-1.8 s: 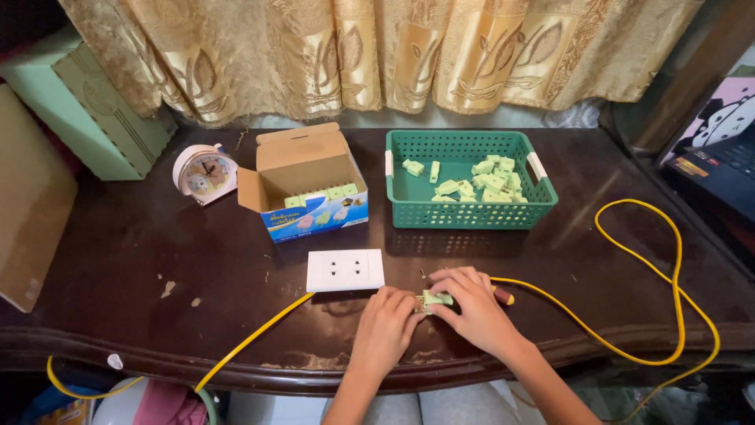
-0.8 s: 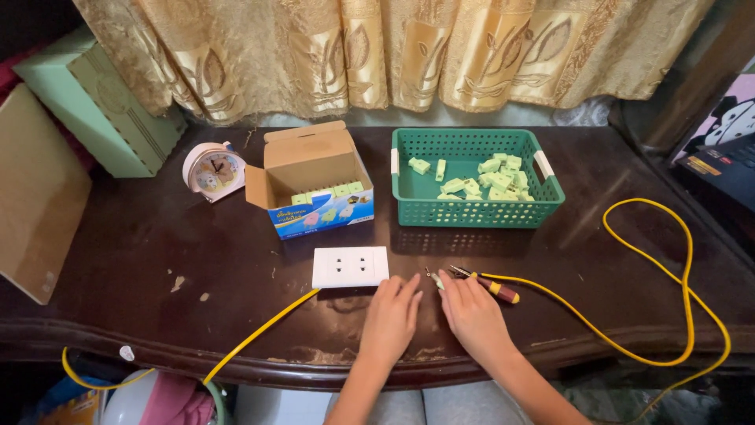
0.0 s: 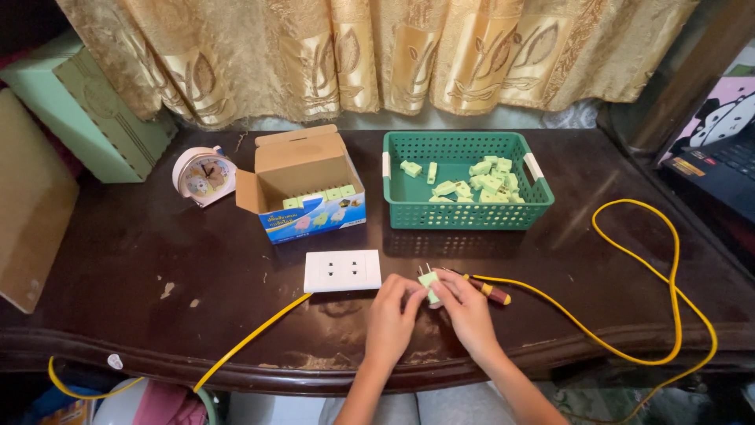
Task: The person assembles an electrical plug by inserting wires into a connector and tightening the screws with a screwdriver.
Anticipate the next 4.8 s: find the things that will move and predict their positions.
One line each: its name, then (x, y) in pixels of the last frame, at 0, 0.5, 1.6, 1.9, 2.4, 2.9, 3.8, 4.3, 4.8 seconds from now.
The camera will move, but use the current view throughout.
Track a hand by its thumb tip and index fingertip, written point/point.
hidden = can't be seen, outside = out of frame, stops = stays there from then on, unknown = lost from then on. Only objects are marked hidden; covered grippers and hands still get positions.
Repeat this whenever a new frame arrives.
light green electrical plug: (431, 286) (412, 285) (395, 270) (390, 269) (395, 274) (401, 277) (396, 275) (397, 275) (402, 276)
red and yellow screwdriver: (485, 289) (485, 289) (485, 289) (485, 289) (485, 289) (485, 289) (451, 277) (425, 289) (430, 295)
left hand: (422, 290)/(421, 299) (407, 284)/(405, 282) (392, 277)/(396, 267) (385, 276)/(392, 264) (387, 278)/(399, 271) (394, 280)/(406, 272) (389, 283)/(398, 272) (391, 282)/(397, 273) (398, 284)/(401, 275)
right hand: (435, 285)/(431, 273) (422, 288)/(410, 276) (426, 275)/(429, 260) (421, 270)/(428, 272) (402, 268)/(401, 271) (406, 278)/(408, 268) (449, 286)/(444, 271) (419, 296)/(432, 294) (417, 310)/(439, 287)

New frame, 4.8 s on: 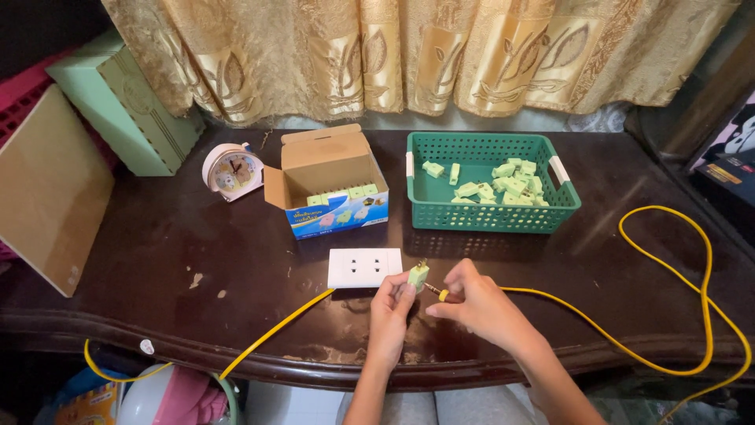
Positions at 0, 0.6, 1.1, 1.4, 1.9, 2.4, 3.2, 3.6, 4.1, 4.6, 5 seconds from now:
red and yellow screwdriver: (446, 296) (449, 291) (447, 290) (440, 288) (447, 298) (449, 299) (438, 300) (453, 329) (430, 302) (449, 333) (429, 303)
right hand: (430, 312)/(453, 290) (448, 275)/(453, 290) (436, 296)/(454, 300) (440, 283)/(458, 307) (430, 304)/(456, 304) (423, 297)/(444, 288) (424, 303)/(449, 312) (430, 288)/(418, 314) (429, 306)/(433, 324) (423, 302)/(437, 328) (431, 308)/(437, 327)

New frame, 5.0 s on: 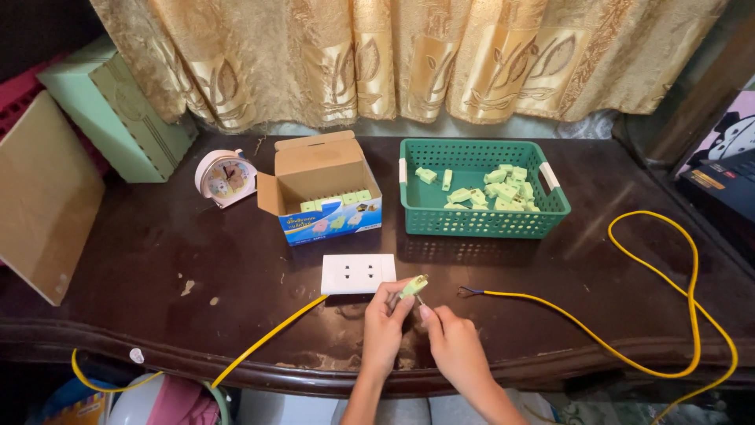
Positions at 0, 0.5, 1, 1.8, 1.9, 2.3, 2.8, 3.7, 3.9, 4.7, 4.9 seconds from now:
light green electrical plug: (413, 287) (406, 283) (428, 299) (354, 185) (325, 191) hidden hidden (304, 234) stops
red and yellow screwdriver: (423, 307) (437, 340) (446, 286) (460, 316) (456, 311) (463, 315) (464, 315) (466, 320) (470, 313) (480, 309) (484, 323)
light green electrical plug: (425, 175) (425, 175) (425, 175) (425, 175) (425, 175) (425, 175) (425, 175) hidden hidden hidden (495, 219)
left hand: (410, 297)/(414, 284) (401, 292)/(401, 284) (429, 307)/(426, 285) (346, 210)/(345, 180) (312, 194)/(310, 191) (291, 221)/(293, 224) (286, 226)/(290, 227) (475, 198)/(471, 177) (482, 201)/(471, 187) (463, 212)/(468, 217) (481, 198)/(489, 200)
right hand: (426, 312)/(432, 331) (419, 305)/(410, 324) (430, 288)/(443, 302) (454, 302)/(443, 315) (451, 307)/(440, 321) (455, 310)/(446, 325) (455, 312)/(445, 327) (461, 316)/(447, 327) (462, 312)/(465, 333) (472, 294)/(461, 306) (476, 299)/(464, 311)

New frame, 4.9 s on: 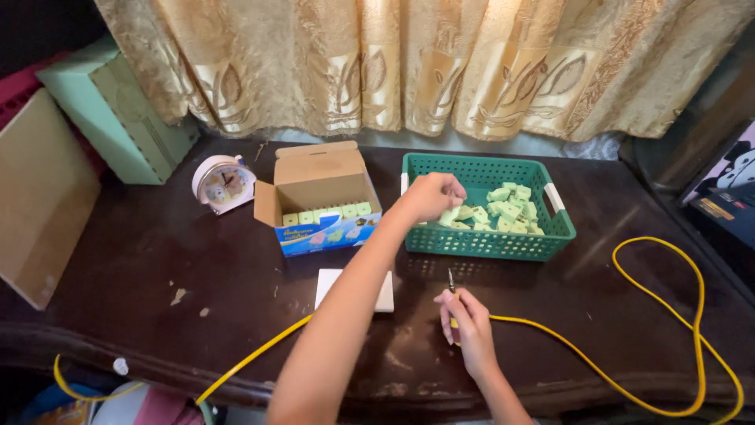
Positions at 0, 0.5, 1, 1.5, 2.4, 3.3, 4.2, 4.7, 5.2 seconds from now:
red and yellow screwdriver: (454, 316) (460, 337) (438, 330) (457, 325) (424, 337) (421, 333) (435, 374) (422, 362) (414, 351)
light green electrical plug: (449, 214) (412, 330) (407, 340) (410, 349) (415, 356) (415, 354) (405, 348) stops
left hand: (455, 197)/(464, 199) (414, 332)/(411, 293) (417, 347)/(410, 329) (427, 366)/(414, 331) (425, 369)/(414, 348) (426, 369)/(412, 348) (405, 361)/(413, 342) (404, 358)/(411, 337) (402, 352)/(404, 328)
right hand: (447, 293)/(436, 305) (460, 315)/(442, 312) (446, 338)/(439, 315) (470, 314)/(467, 314) (435, 334)/(417, 299) (430, 323)/(407, 305) (426, 356)/(425, 384) (421, 360)/(427, 387) (434, 367)/(430, 357)

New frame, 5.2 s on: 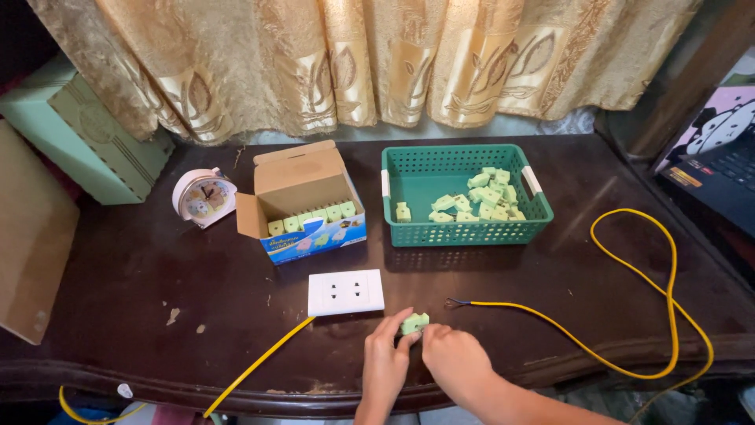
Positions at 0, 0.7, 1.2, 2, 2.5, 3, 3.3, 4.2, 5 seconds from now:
red and yellow screwdriver: (423, 331) (451, 351) (448, 351) (416, 333) (416, 331) (410, 324) (428, 329) (415, 328) (430, 299)
light green electrical plug: (414, 323) (412, 323) (410, 314) (402, 314) (401, 314) (401, 315) (404, 314) (402, 317) (417, 326)
left hand: (413, 333)/(413, 310) (409, 332)/(410, 312) (407, 324)/(405, 310) (396, 323)/(396, 310) (396, 323)/(396, 309) (397, 324)/(397, 311) (401, 324)/(400, 311) (398, 326)/(397, 313) (419, 341)/(417, 315)
right hand: (444, 345)/(440, 336) (420, 337)/(425, 358) (425, 331)/(431, 352) (414, 336)/(427, 351) (415, 333)/(428, 351) (433, 343)/(428, 333) (423, 335)/(437, 335) (439, 351)/(430, 344) (421, 293)/(428, 282)

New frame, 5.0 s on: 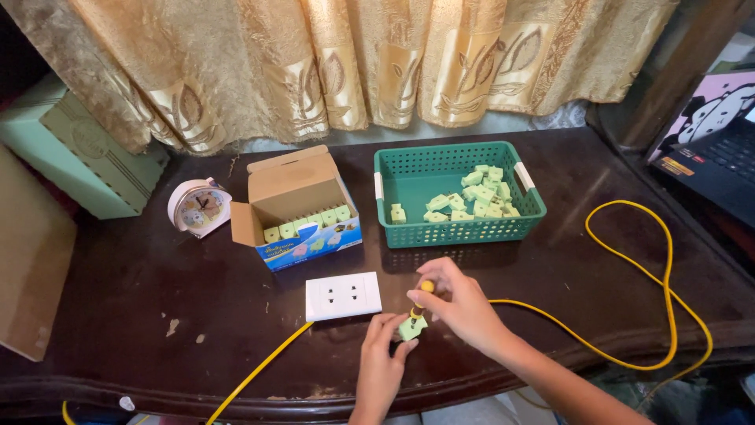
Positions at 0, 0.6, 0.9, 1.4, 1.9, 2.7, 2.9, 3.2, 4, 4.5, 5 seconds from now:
red and yellow screwdriver: (421, 300) (421, 314) (425, 311) (423, 314) (424, 319) (416, 313) (420, 311) (424, 303) stops
right hand: (412, 295)/(419, 283) (426, 306)/(413, 299) (429, 304)/(425, 295) (429, 307)/(413, 304) (428, 301)/(437, 301) (411, 298)/(429, 301) (420, 296)/(432, 296) (431, 284)/(413, 280) (429, 285)/(422, 278) (431, 282)/(411, 271) (431, 286)/(412, 277)

